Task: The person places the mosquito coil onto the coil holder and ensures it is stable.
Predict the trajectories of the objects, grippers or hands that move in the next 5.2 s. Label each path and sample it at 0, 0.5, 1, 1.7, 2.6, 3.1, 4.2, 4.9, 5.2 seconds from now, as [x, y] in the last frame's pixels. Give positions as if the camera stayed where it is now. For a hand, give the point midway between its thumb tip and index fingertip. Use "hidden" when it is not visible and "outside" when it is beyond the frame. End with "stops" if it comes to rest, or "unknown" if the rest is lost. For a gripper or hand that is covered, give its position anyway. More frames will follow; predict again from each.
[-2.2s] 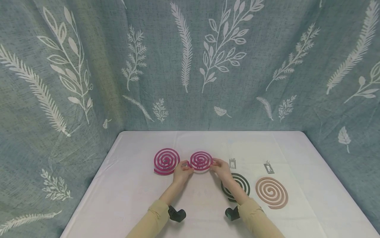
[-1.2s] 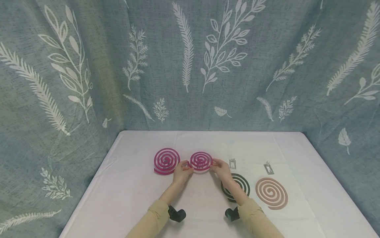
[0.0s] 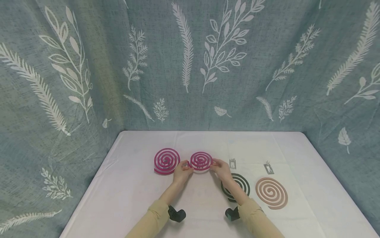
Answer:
left hand: [183, 163] [183, 163] [182, 163] [182, 163] [182, 163] [180, 162] [192, 162] [205, 168] [209, 172]
right hand: [204, 162] [204, 161] [204, 161] [204, 161] [206, 160] [208, 160] [221, 165] [230, 169] [234, 169]

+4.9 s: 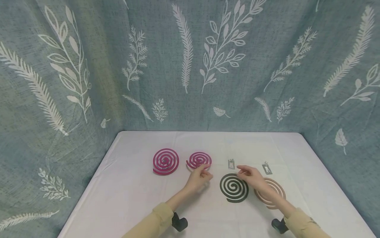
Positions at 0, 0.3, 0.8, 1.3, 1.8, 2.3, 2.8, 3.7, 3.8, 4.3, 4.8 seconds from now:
left hand: [203, 169] [208, 173] [211, 174] [215, 179] [214, 180] [214, 181] [214, 182] [214, 181] [214, 181] [215, 178] [215, 173]
right hand: [228, 169] [232, 170] [236, 174] [237, 177] [237, 178] [235, 179] [235, 179] [234, 178] [234, 177] [234, 176] [235, 173]

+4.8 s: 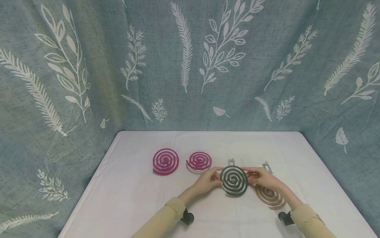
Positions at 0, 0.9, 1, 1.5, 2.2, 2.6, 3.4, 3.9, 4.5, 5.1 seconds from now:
dark green mosquito coil: [234, 180] [232, 165] [232, 164] [232, 160] [232, 158] [232, 155] [233, 153] [233, 155] [234, 157] [233, 158]
left hand: [215, 173] [209, 162] [210, 161] [213, 161] [212, 159] [213, 157] [214, 155] [215, 158] [216, 159] [215, 162]
right hand: [236, 173] [237, 162] [237, 161] [235, 160] [235, 157] [236, 156] [235, 156] [237, 157] [236, 159] [236, 161]

